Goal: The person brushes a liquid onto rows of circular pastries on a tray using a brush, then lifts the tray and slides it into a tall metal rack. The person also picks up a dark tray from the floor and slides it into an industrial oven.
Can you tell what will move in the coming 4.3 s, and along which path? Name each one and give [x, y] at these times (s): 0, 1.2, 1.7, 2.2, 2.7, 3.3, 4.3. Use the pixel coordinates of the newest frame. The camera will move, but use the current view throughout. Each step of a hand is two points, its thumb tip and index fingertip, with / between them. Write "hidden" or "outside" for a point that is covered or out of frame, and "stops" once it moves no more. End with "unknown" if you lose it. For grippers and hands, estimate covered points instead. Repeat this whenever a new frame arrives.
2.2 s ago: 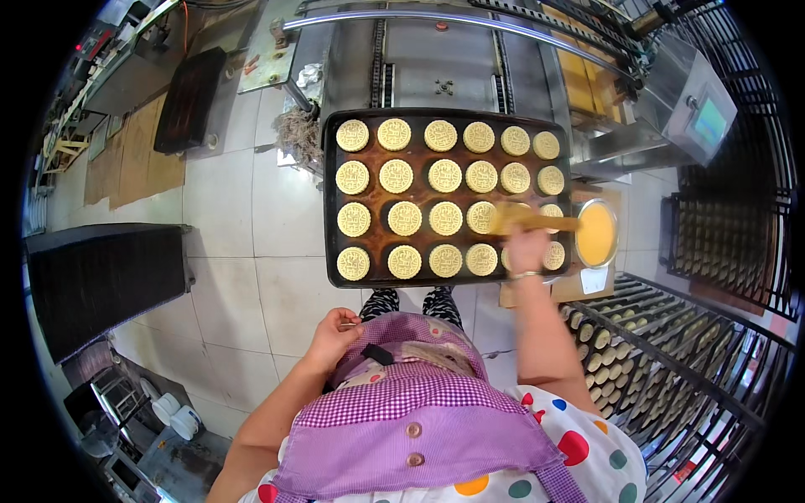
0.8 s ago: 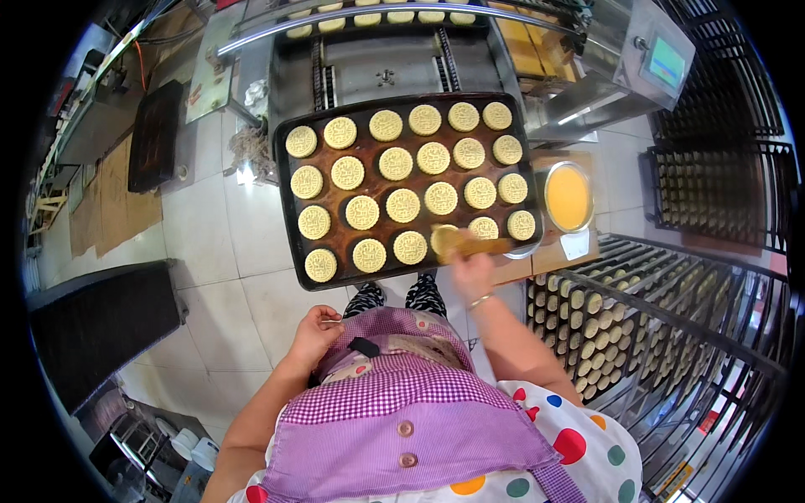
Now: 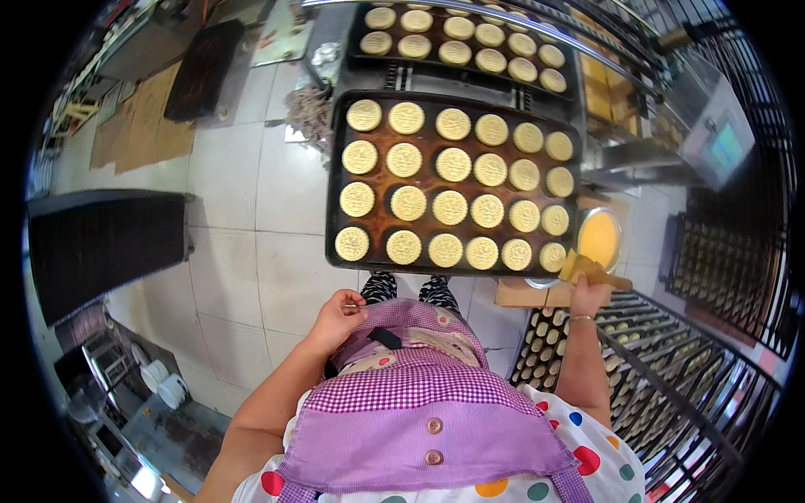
wooden pastry brush: [587, 272] [347, 240] [418, 212] [555, 196] [579, 135] [556, 274] [518, 255]
left hand: [367, 314]/[361, 300] [326, 314]/[319, 304] [353, 306]/[345, 294] [396, 304]/[389, 290] [420, 305]/[415, 288] [377, 306]/[376, 288] [311, 245]/[298, 236]
right hand: [578, 272]/[589, 259] [344, 229]/[348, 224] [422, 213]/[422, 203] [543, 201]/[537, 192] [578, 146]/[581, 145] [544, 274]/[551, 263] [517, 258]/[526, 247]

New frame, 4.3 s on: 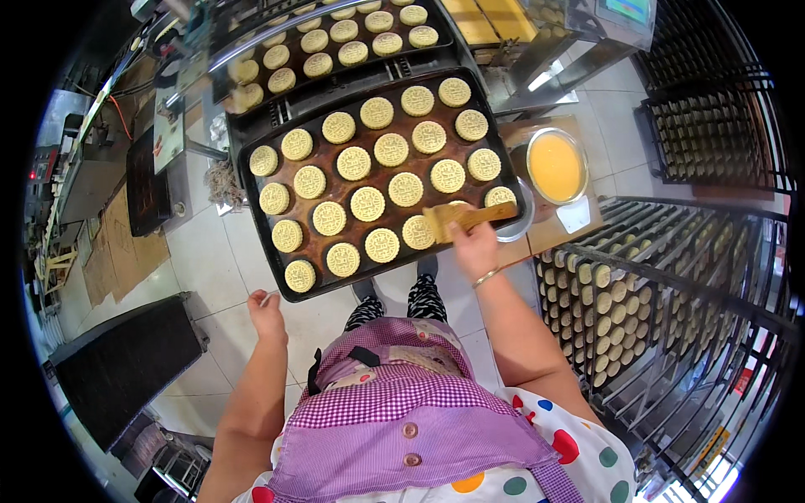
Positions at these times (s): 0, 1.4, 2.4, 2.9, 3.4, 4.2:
wooden pastry brush: [463, 219] [522, 224] stops
dark baking tray of round pastries: [377, 179] [386, 232] [575, 370] [636, 325] [644, 309] [644, 309]
left hand: [276, 295]/[264, 291] [251, 285]/[269, 279] [545, 309]/[545, 302] [601, 291]/[597, 262] [505, 318]/[503, 299] [435, 345]/[428, 327]
right hand: [460, 223]/[466, 208] [545, 255]/[525, 256] [555, 442]/[539, 430] [600, 380]/[593, 366] [572, 348]/[570, 345] [641, 334]/[639, 321]

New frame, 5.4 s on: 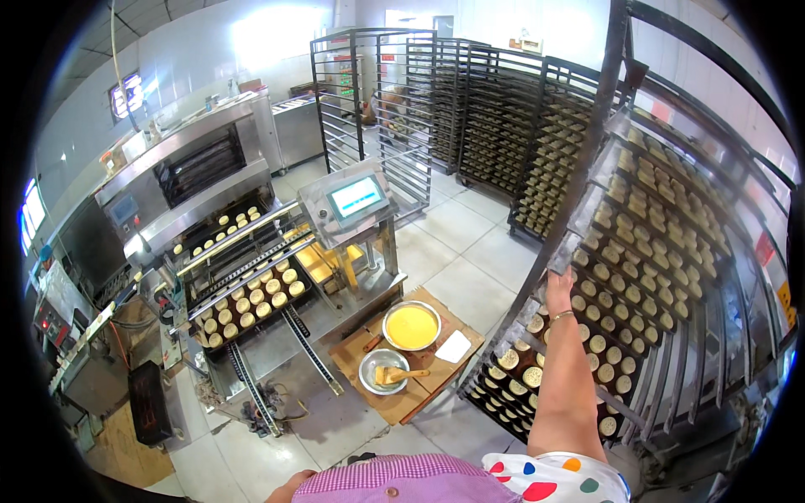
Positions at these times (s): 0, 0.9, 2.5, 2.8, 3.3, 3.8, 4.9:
left hand: [319, 480]/[315, 475] [324, 487]/[318, 482] [297, 482]/[295, 479] [300, 486]/[294, 480] [300, 481]/[296, 475] [304, 485]/[304, 483] [300, 440]/[298, 434]
right hand: [549, 271]/[555, 259] [546, 228]/[550, 208] [565, 224]/[568, 226] [568, 223]/[570, 223] [567, 222]/[570, 224] [573, 220]/[576, 218] [591, 223]/[596, 222]

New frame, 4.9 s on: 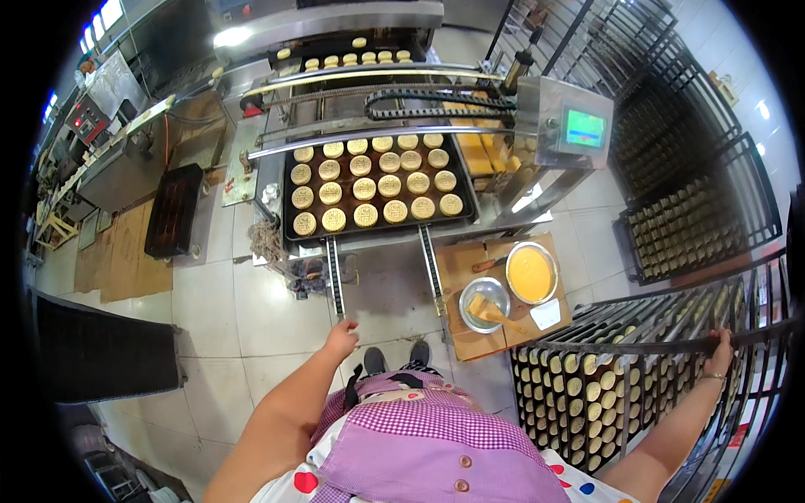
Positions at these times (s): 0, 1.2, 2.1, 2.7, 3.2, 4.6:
wooden pastry brush: [492, 313] [492, 313] [507, 305] [544, 289] [554, 288] [455, 210]
round embossed pastry: [390, 162] [390, 162] [401, 249] stops
round embossed pastry: [365, 215] [405, 282] [383, 318] stops
left hand: [357, 336]/[356, 326] [402, 310]/[398, 300] [407, 261]/[405, 237] [377, 364]/[376, 354] [346, 345]/[343, 347] [325, 373]/[323, 372]
right hand: [721, 331]/[723, 333] [521, 326]/[523, 321] [507, 317]/[510, 311] [534, 291]/[533, 296] [548, 291]/[550, 293] [452, 220]/[457, 210]

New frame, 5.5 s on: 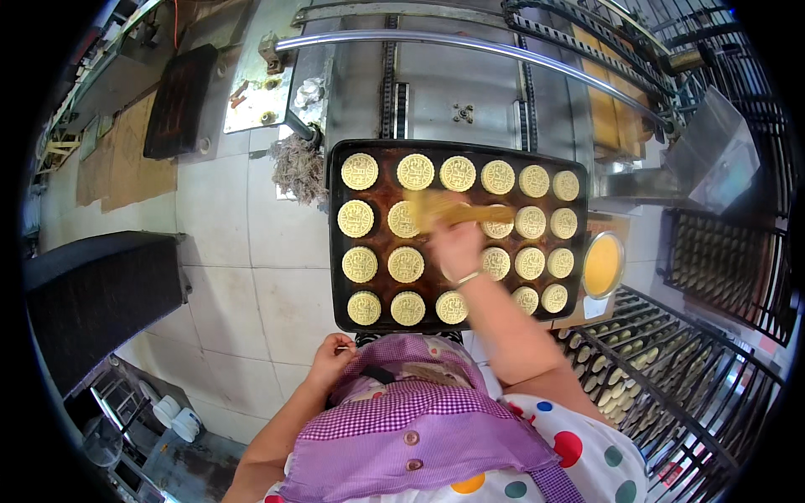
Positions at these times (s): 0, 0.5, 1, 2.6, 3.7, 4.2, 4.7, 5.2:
wooden pastry brush: [453, 211] [560, 228] [596, 233] [582, 299] [559, 261] [422, 318] [488, 320] [514, 299]
left hand: [353, 349]/[350, 343] [367, 354]/[362, 347] [399, 360]/[394, 350] [415, 372]/[409, 358] [344, 374]/[338, 363] [352, 369]/[346, 357] [361, 368]/[355, 354] [352, 370]/[345, 358]
right hand: [445, 217]/[452, 200] [543, 229]/[551, 217] [582, 233]/[591, 221] [575, 303]/[586, 288] [544, 262]/[553, 252] [420, 325]/[428, 305] [488, 323]/[500, 305] [500, 308]/[503, 294]

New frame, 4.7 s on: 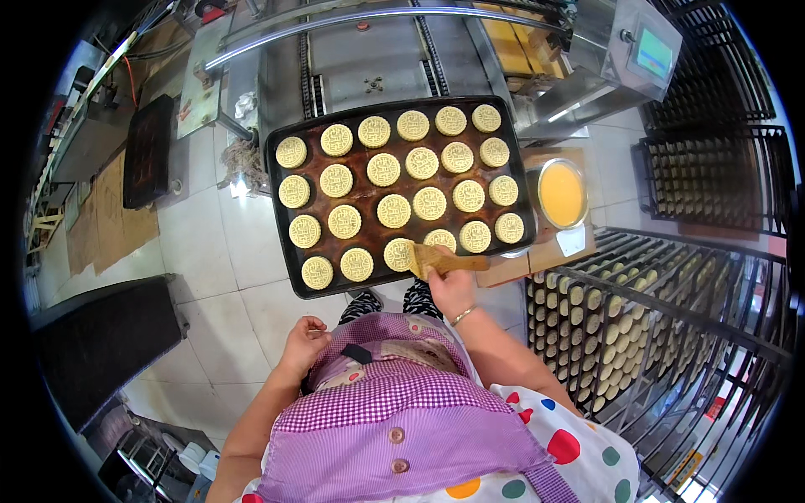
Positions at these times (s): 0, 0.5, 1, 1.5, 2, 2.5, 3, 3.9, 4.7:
wooden pastry brush: [440, 262] [462, 236] [298, 255] [292, 204] [370, 151] [488, 138] [515, 114] [371, 277] [555, 235]
left hand: [330, 338]/[322, 326] [324, 344]/[316, 335] [307, 357]/[298, 351] [305, 349]/[297, 345] [320, 339]/[311, 332] [354, 328]/[344, 318] [379, 320]/[369, 310] [313, 327]/[306, 315] [283, 300]/[277, 298]
right hand: [441, 264]/[449, 245] [450, 247]/[451, 234] [301, 264]/[310, 253] [297, 214]/[302, 207] [363, 166]/[376, 166] [480, 145]/[483, 148] [508, 126]/[511, 125] [373, 283]/[373, 270] [543, 234]/[545, 228]

